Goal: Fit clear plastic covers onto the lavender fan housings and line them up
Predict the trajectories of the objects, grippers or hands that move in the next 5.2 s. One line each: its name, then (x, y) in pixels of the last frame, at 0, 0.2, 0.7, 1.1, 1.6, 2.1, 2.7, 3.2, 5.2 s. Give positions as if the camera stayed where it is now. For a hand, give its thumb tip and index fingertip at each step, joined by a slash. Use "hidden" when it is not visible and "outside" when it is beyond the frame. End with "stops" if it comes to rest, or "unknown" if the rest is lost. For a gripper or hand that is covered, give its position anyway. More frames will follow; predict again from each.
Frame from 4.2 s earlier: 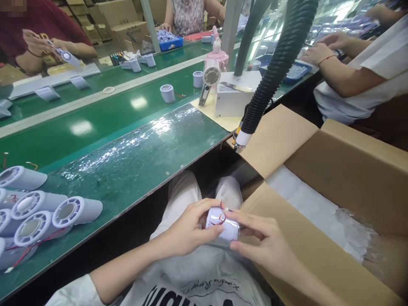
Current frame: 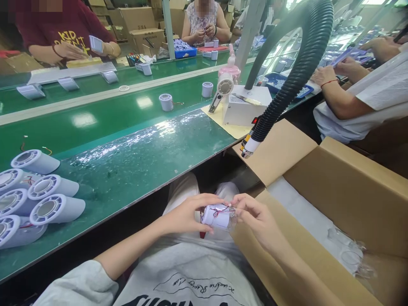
lavender fan housing: (217, 217) (218, 213) (219, 215) (218, 217) (220, 220) (220, 221) (220, 221) (220, 219) (138, 101)
clear plastic cover: (229, 216) (227, 213) (226, 216) (225, 219) (226, 221) (226, 222) (226, 224) (224, 220) (155, 106)
left hand: (216, 236)/(226, 203) (218, 233)/(225, 199) (217, 239)/(221, 197) (215, 243)/(221, 191) (215, 247)/(224, 201) (215, 245)/(224, 202) (215, 247)/(224, 206) (217, 235)/(221, 201) (73, 194)/(45, 216)
right hand: (236, 209)/(240, 221) (234, 212)/(231, 213) (230, 234)/(229, 211) (230, 234)/(227, 208) (234, 225)/(229, 209) (235, 207)/(228, 219) (231, 202)/(218, 232) (233, 234)/(231, 212) unknown

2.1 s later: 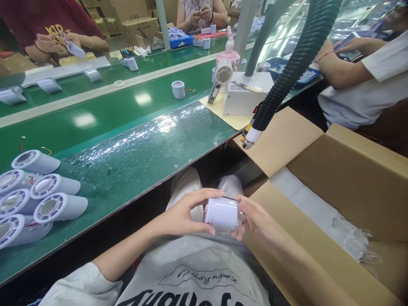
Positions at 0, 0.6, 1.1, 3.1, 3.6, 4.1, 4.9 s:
lavender fan housing: (221, 213) (221, 214) (221, 212) (131, 94) stops
clear plastic cover: (228, 214) (228, 216) (226, 213) (151, 99) stops
lavender fan housing: (21, 230) (21, 230) (21, 230) hidden (135, 186) (173, 212) (217, 200)
left hand: (216, 237)/(225, 195) (216, 239)/(225, 199) (218, 228)/(222, 193) (74, 193)/(48, 215) (129, 195)/(119, 182) (163, 189)/(174, 199) (220, 219)/(223, 187)
right hand: (236, 199)/(230, 211) (233, 194)/(220, 224) (235, 226)/(232, 204) unknown

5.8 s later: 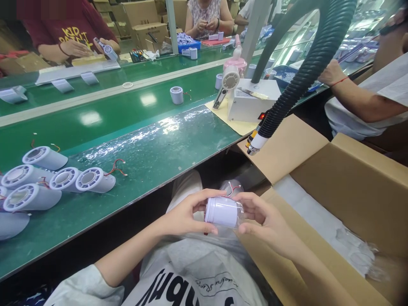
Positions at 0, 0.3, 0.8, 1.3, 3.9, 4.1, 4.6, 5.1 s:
lavender fan housing: (221, 212) (221, 213) (222, 215) (222, 215) (165, 100) stops
clear plastic cover: (229, 213) (229, 215) (229, 217) (228, 216) (165, 102) stops
lavender fan housing: (95, 180) (95, 180) (95, 180) (95, 180) (178, 194) (206, 221) (211, 217) (218, 209)
clear plastic cover: hidden hidden hidden hidden hidden (224, 199) (231, 196) (230, 209)
left hand: (220, 238)/(227, 195) (219, 239)/(228, 196) (217, 241)/(228, 198) (220, 235)/(226, 199) (175, 178)/(185, 193) (213, 206)/(217, 210) (216, 206)/(223, 208) (222, 233)/(225, 197)
right hand: (234, 225)/(231, 202) (237, 214)/(232, 202) (240, 198)/(230, 217) (239, 198)/(226, 232) unknown

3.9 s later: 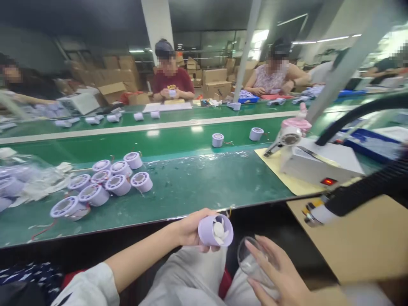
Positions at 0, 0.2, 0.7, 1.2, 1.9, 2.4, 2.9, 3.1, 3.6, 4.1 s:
lavender fan housing: (215, 230) (243, 282) (250, 281) (259, 275) (264, 281) (264, 284) (263, 287) (263, 289) (261, 289) (260, 286)
clear plastic cover: hidden (265, 265) (271, 265) (268, 283) (271, 291) (269, 293) (268, 294) (267, 297) (266, 298) (264, 293)
left hand: (219, 214)/(223, 234) (255, 268)/(258, 276) (258, 270)/(265, 278) outside/(271, 264) outside/(277, 262) outside/(280, 269) outside/(280, 270) outside/(281, 273) outside/(281, 276) outside/(275, 265)

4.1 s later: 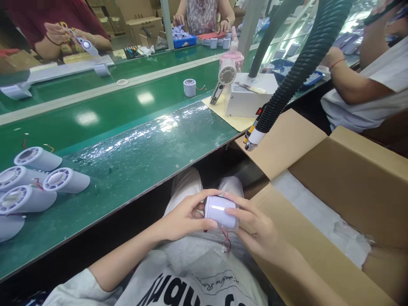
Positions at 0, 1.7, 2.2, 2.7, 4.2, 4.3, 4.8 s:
lavender fan housing: (221, 212) (156, 95) stops
clear plastic cover: (226, 213) (156, 97) stops
lavender fan housing: (66, 180) (66, 180) (61, 179) hidden (229, 209) (230, 209) (232, 212)
clear plastic cover: hidden hidden hidden (239, 196) (239, 210) (240, 211) (240, 214)
left hand: (219, 227)/(224, 193) (96, 122)/(92, 126) (84, 172)/(68, 175) unknown

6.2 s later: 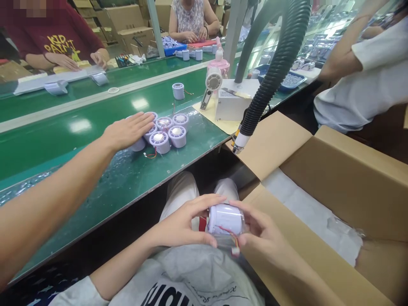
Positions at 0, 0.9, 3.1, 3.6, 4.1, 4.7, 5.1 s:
lavender fan housing: (224, 220) (223, 227) (172, 86) stops
clear plastic cover: (228, 221) (227, 228) (172, 88) stops
lavender fan housing: (180, 121) (180, 121) (180, 121) (178, 112) (204, 164) (206, 209) (207, 206)
clear plastic cover: hidden hidden hidden hidden hidden (228, 195) (230, 208)
left hand: (222, 247)/(228, 198) (219, 252)/(226, 200) (162, 94)/(156, 97) (200, 117)/(187, 116) (204, 145)/(216, 156) (213, 192)/(218, 201) (214, 203)/(221, 201)
right hand: (235, 238)/(229, 204) (231, 249)/(225, 215) unknown

